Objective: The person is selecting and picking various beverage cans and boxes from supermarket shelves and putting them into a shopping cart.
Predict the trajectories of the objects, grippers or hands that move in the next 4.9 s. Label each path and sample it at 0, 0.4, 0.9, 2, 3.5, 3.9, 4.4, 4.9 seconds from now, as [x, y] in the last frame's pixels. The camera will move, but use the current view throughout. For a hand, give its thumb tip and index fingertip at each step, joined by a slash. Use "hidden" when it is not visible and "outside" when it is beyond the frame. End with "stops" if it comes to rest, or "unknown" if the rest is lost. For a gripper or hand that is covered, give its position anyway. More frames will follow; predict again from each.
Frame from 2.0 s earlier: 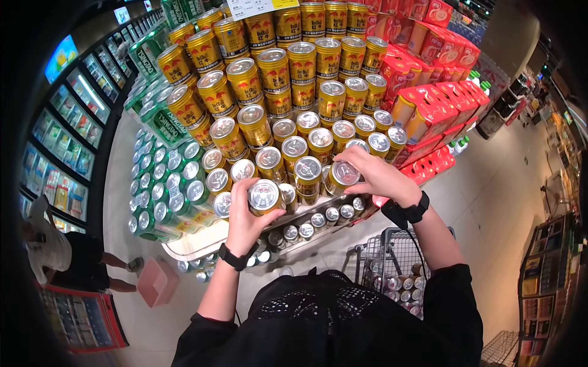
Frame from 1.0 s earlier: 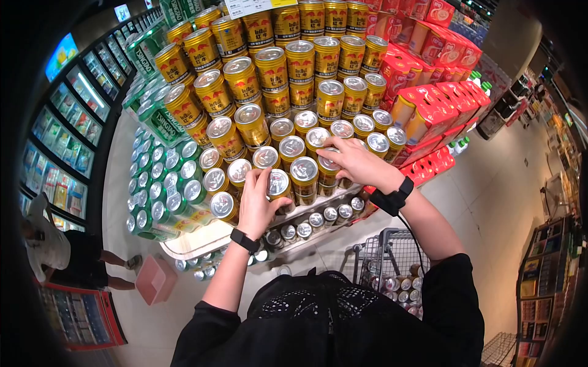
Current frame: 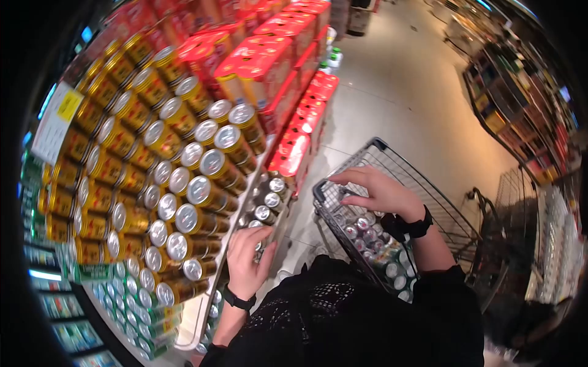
gold Red Bull can: hidden hidden [382, 192] [402, 190] [255, 186] [171, 156] [153, 167] [153, 168]
gold Red Bull can: hidden hidden hidden [339, 197] [199, 305] [175, 303] [158, 316] [109, 233]
left hand: [275, 245]/[270, 231] [370, 210]/[373, 203] [343, 229]/[342, 224] [317, 187]/[323, 169] [158, 306]/[178, 276] [147, 313]/[150, 285] [143, 329]/[136, 305] [112, 229]/[93, 220]
right hand: [346, 202]/[337, 180] [400, 222]/[401, 217] [380, 197]/[389, 185] [423, 192]/[402, 164] [239, 219]/[243, 165] [165, 176]/[153, 140] [152, 183]/[135, 156] [146, 199]/[132, 162]

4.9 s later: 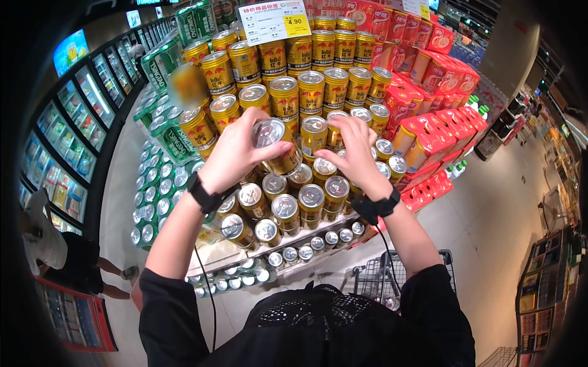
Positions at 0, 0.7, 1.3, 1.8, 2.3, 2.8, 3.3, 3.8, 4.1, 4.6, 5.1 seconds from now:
gold Red Bull can: [276, 146] [291, 143] [293, 145] hidden hidden hidden hidden hidden hidden [289, 143] [289, 143]
gold Red Bull can: hidden hidden hidden hidden hidden hidden hidden hidden [433, 281] [349, 264] [266, 272]
gold Red Bull can: hidden hidden hidden hidden hidden [419, 298] [427, 298] [430, 298] [456, 294] [412, 277] [314, 273]
left hand: [285, 147]/[267, 122] [294, 150]/[292, 122] [292, 147]/[298, 124] [436, 304]/[439, 297] [396, 309]/[399, 299] [392, 307]/[388, 302] [388, 309]/[390, 302] [405, 307]/[406, 301] [427, 286]/[439, 279] [338, 246]/[351, 234] [234, 244]/[280, 236]
right hand: [317, 155]/[332, 123] [397, 252]/[410, 232] [419, 276]/[431, 263] [428, 319]/[430, 318] [414, 305]/[417, 298] [417, 300]/[417, 296] [423, 304]/[427, 295] [425, 307]/[432, 297] [452, 305]/[458, 289] [424, 285]/[411, 245] [340, 266]/[307, 229]

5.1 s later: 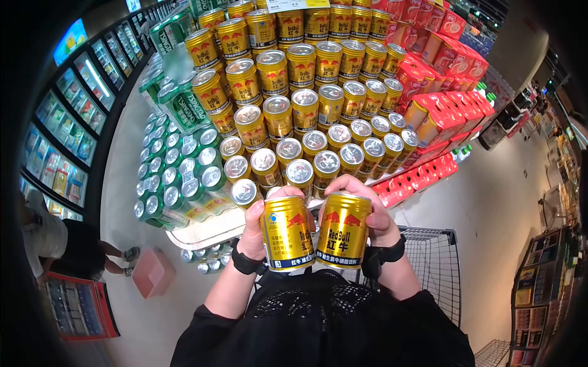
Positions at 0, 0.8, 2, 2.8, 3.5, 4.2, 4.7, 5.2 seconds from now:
gold Red Bull can: [288, 233] [202, 146] [224, 132] stops
gold Red Bull can: [343, 230] [333, 222] [270, 196] [269, 193] [273, 192] stops
gold Red Bull can: hidden hidden hidden hidden hidden hidden [416, 279] [460, 235]
gold Red Bull can: hidden hidden hidden hidden hidden hidden [420, 287] [476, 266]
left hand: [255, 201]/[302, 196] [202, 144]/[188, 131] [224, 148]/[208, 135] [255, 204]/[245, 184] [417, 264]/[425, 256] [411, 283]/[418, 283] [411, 281]/[420, 276] [455, 241]/[463, 222]
right hand: [370, 222]/[329, 189] [343, 239]/[329, 201] [275, 186]/[260, 188] [282, 200]/[260, 180] [444, 285]/[448, 280] [416, 290]/[416, 289] [417, 294]/[423, 285] [476, 279]/[478, 260]

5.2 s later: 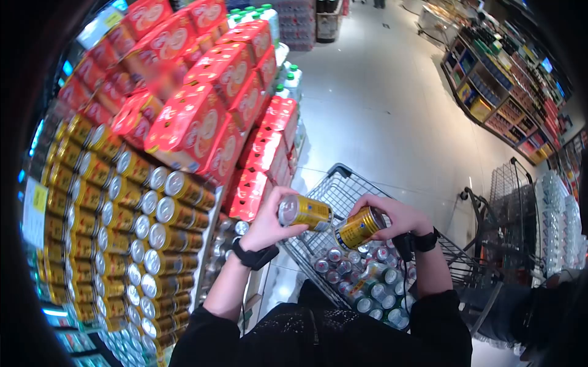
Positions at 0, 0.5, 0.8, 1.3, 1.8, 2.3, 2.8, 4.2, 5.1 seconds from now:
gold Red Bull can: [305, 213] [164, 330] [157, 356] outside [117, 350] [121, 339] [123, 337] [121, 338] hidden
gold Red Bull can: [359, 228] [196, 334] [175, 348] [166, 354] [116, 303] [119, 300] [121, 299] [120, 300] hidden
left hand: [304, 227]/[295, 194] [137, 329]/[156, 308] [134, 354]/[143, 337] outside/[133, 361] [123, 352]/[104, 344] [129, 344]/[108, 334] [134, 343]/[110, 334] [131, 343]/[109, 337] [334, 271]/[337, 256]
right hand: [374, 240]/[356, 215] [158, 344]/[163, 316] [140, 352]/[147, 340] [140, 366]/[138, 343] [112, 325]/[100, 295] [116, 320]/[102, 294] [118, 316]/[104, 292] [119, 315]/[102, 296] [369, 251]/[372, 245]

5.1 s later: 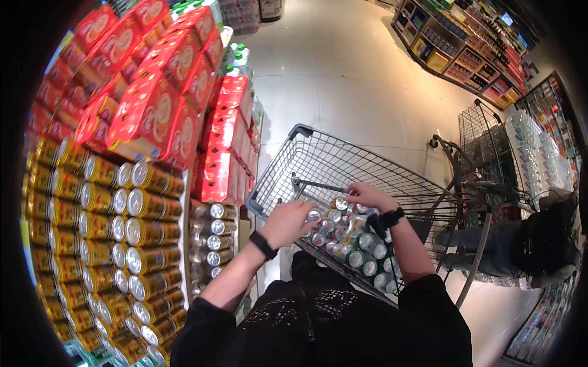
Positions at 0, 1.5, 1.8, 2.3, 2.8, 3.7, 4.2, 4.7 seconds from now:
gold Red Bull can: hidden [333, 194] [265, 199] [173, 336] outside [123, 329] [124, 321] [125, 318]
gold Red Bull can: hidden [348, 173] [326, 165] [188, 286] [184, 334] [116, 266] [113, 268] [115, 271]
left hand: [313, 224]/[313, 208] [335, 193]/[328, 180] [251, 204]/[249, 181] [132, 358]/[134, 345] outside [118, 345]/[101, 345] [119, 336]/[104, 336] [121, 334]/[107, 332]
right hand: [346, 200]/[348, 195] [350, 176]/[347, 165] [332, 173]/[317, 146] [156, 326]/[135, 304] [147, 364]/[146, 361] [113, 304]/[91, 285] [110, 288]/[89, 294] [113, 291]/[94, 303]

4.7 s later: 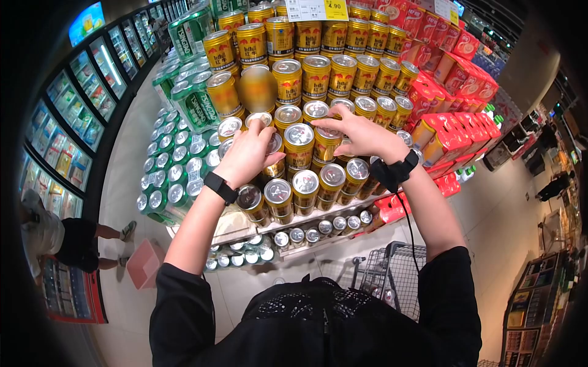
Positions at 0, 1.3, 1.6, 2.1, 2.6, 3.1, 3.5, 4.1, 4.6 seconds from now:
metal shopping cart: [400, 284] [400, 284] [400, 284] [406, 319] [401, 333] [378, 348] [333, 365] [289, 347] [279, 336]
left hand: [280, 155]/[271, 133] [273, 165]/[273, 128] [283, 174]/[283, 140] [338, 285]/[350, 276] [310, 361]/[331, 364] outside outside [193, 339]/[206, 339] [162, 293]/[173, 292]
right hand: [338, 151]/[315, 122] [333, 151]/[352, 117] [424, 233]/[430, 213] outside outside outside outside outside outside

